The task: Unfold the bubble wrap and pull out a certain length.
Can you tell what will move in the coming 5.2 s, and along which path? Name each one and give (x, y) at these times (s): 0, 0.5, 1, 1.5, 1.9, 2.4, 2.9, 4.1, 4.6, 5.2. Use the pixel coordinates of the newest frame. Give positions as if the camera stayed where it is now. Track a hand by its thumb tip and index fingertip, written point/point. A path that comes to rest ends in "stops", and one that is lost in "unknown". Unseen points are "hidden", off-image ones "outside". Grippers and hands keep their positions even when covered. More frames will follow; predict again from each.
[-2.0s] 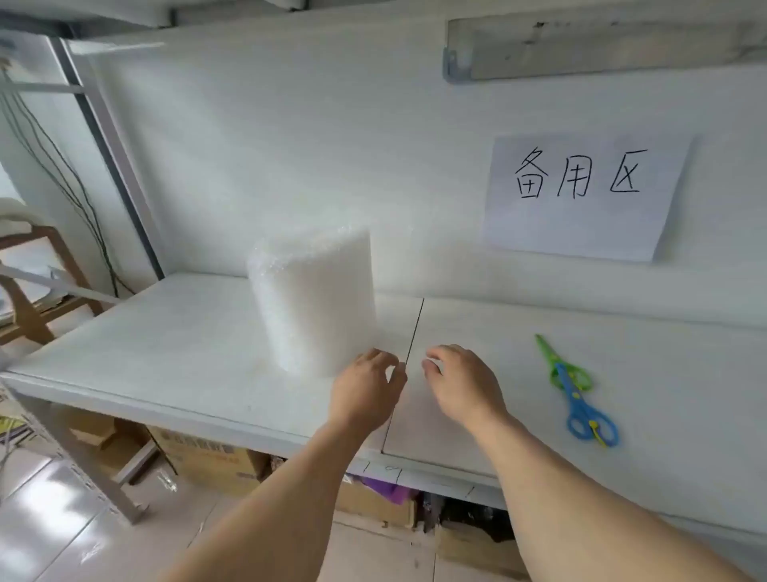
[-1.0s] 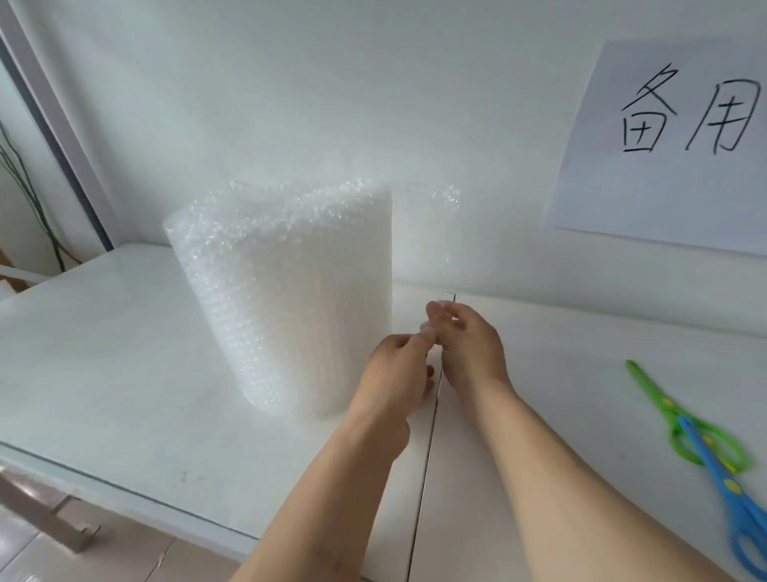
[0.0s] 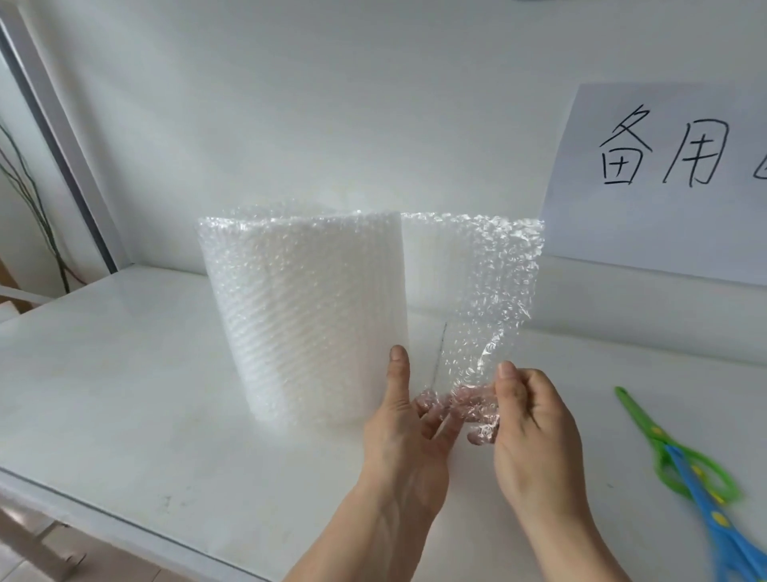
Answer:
roll of clear bubble wrap: (314, 318) (299, 324) (311, 335) (314, 338) (306, 343) (312, 344) (315, 347) (312, 332) (281, 322) (291, 331)
left hand: (407, 344)/(434, 378) (406, 353)/(429, 387) (449, 374)/(456, 392) (437, 356)/(439, 385) (444, 360)/(443, 383) (441, 366)/(439, 389) (450, 387)/(437, 395) (442, 362)/(449, 387) (426, 363)/(426, 382) (452, 374)/(451, 385)
right hand: (513, 363)/(488, 388) (535, 371)/(505, 386) (545, 365)/(517, 392) (539, 365)/(520, 398) (547, 365)/(540, 399) (575, 341)/(575, 397) (590, 325)/(584, 362) (576, 371)/(569, 410) (572, 367)/(571, 401) (578, 371)/(578, 395)

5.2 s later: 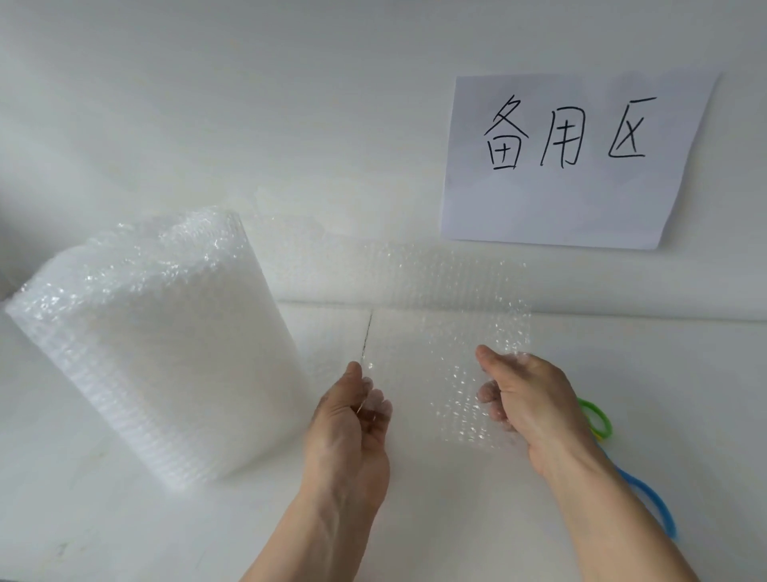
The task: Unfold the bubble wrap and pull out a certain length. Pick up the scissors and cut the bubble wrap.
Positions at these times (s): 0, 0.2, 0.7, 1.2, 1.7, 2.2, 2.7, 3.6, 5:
roll of clear bubble wrap: (168, 346) (178, 345) (191, 346) (197, 345) (200, 346) (195, 347) (188, 348) (194, 350) (194, 342)
blue scissors: (639, 487) (639, 487) (639, 487) (626, 487) (606, 486) (543, 435) (498, 409) (455, 388) (433, 483)
left hand: (365, 363)/(366, 375) (376, 362)/(375, 370) (374, 362)/(372, 372) (377, 364)/(377, 369) (379, 366)/(377, 371) (378, 364)/(376, 368) (371, 363)/(375, 365) (372, 362)/(376, 365) (382, 361)/(382, 361)
right hand: (478, 344)/(481, 365) (490, 351)/(495, 368) (565, 416)/(582, 431) (595, 489)/(608, 468) (587, 486)/(583, 450) (519, 435)/(512, 424) (516, 427)/(463, 401) (440, 398)/(431, 406) (414, 463)/(416, 477)

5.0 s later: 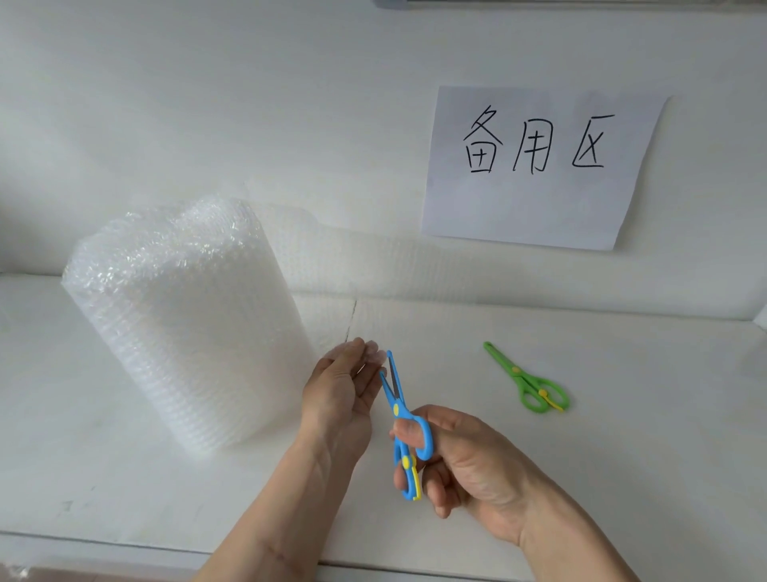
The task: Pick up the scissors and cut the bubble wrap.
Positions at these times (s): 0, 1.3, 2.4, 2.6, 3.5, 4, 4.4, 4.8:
roll of clear bubble wrap: (192, 322) (202, 323) (202, 324) (201, 325) (213, 324) (198, 326) stops
blue scissors: (403, 426) (391, 396) (391, 390) (393, 387) (394, 390) (403, 382) (408, 380) (408, 378)
left hand: (365, 344)/(365, 344) (377, 348)/(373, 357) (377, 350)/(386, 360) (376, 351)/(383, 362) (375, 337)/(377, 365) (387, 350)/(379, 371) (388, 350)/(382, 368) (391, 354)/(388, 370)
right hand: (389, 425)/(392, 440) (371, 396)/(373, 407) (375, 386)/(371, 398) (379, 386)/(374, 395) (376, 389)/(376, 410) (385, 376)/(381, 400) (391, 373)/(389, 397) (389, 374)/(390, 400)

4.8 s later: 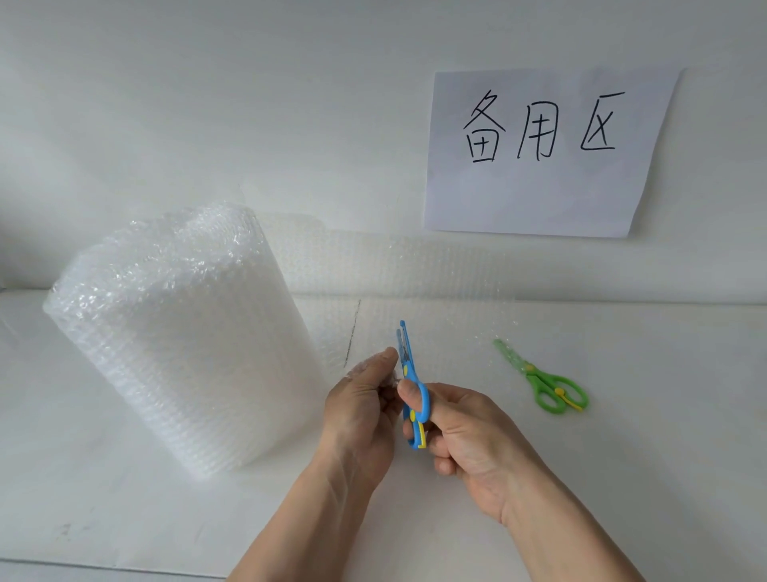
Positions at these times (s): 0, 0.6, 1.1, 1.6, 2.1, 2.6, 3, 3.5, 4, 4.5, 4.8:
blue scissors: (413, 384) (412, 377) (410, 381) (413, 377) (408, 399) (411, 384) (412, 379) (414, 373) (418, 362) (422, 359) (426, 355)
right hand: (393, 381)/(396, 408) (394, 374)/(392, 398) (393, 381)/(390, 405) (396, 377)/(396, 403) (388, 399)/(387, 399) (391, 378)/(398, 409) (394, 378)/(391, 403) (397, 371)/(394, 395) (402, 359)/(399, 385) (405, 358)/(407, 382) (419, 340)/(403, 371)

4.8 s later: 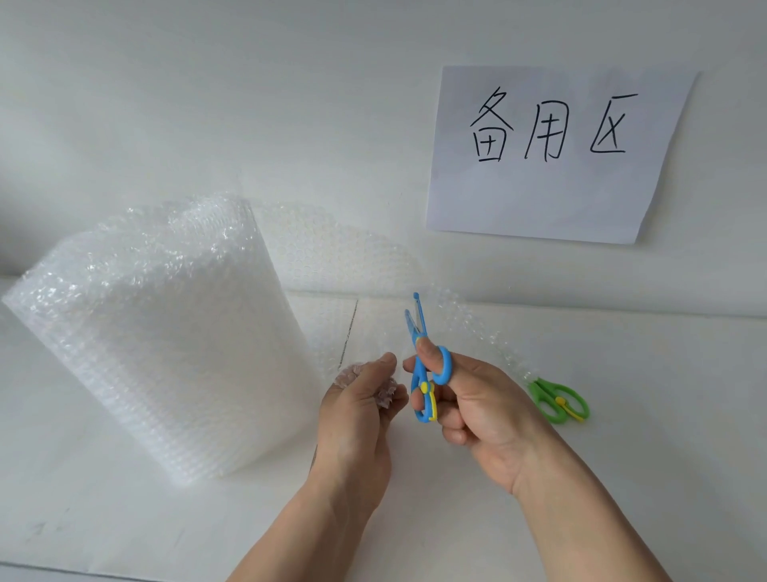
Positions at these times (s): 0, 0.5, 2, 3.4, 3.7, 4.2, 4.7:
roll of clear bubble wrap: (170, 334) (172, 333) (174, 335) (172, 334) (173, 335) (188, 333) (187, 335)
blue scissors: (424, 359) (422, 353) (427, 356) (428, 337) (428, 338) (437, 333) (436, 332)
left hand: (391, 360)/(386, 378) (391, 361)/(385, 378) (389, 361)/(382, 379) (389, 361)/(385, 375) (389, 361)/(383, 374) (406, 359)/(413, 372) (421, 371)/(406, 361)
right hand: (417, 343)/(399, 374) (408, 346)/(403, 375) (421, 342)/(405, 373) (419, 345)/(406, 353) (414, 345)/(408, 356) (433, 333)/(412, 351) (435, 334)/(412, 350)

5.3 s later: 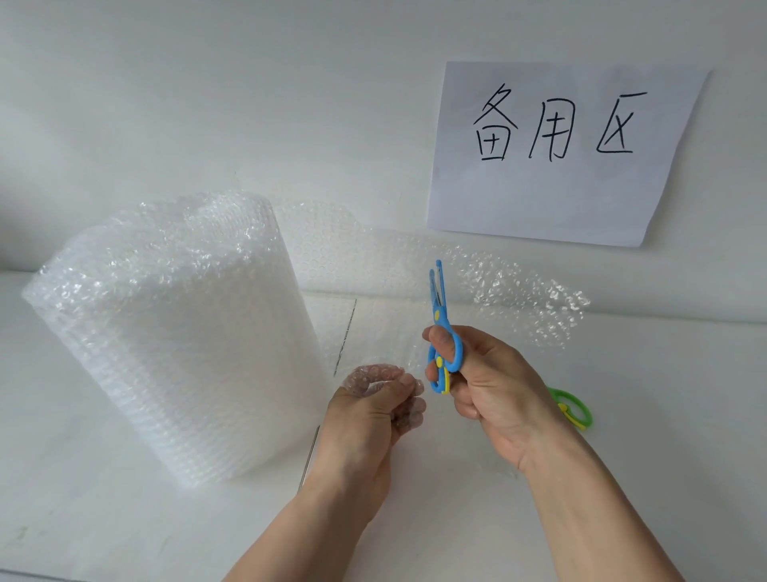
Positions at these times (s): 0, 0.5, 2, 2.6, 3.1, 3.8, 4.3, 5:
roll of clear bubble wrap: (186, 334) (187, 333) (189, 330) (190, 331) (192, 328) (191, 330) (195, 330) (225, 332)
blue scissors: (441, 326) (442, 320) (459, 298) (464, 288) (468, 283) (471, 278) (493, 331) (590, 425)
right hand: (434, 332)/(418, 340) (431, 322)/(421, 331) (452, 301)/(434, 307) (460, 287)/(439, 298) (463, 285)/(441, 292) (460, 282)/(447, 290) (473, 347)/(487, 354) (595, 454)/(607, 454)

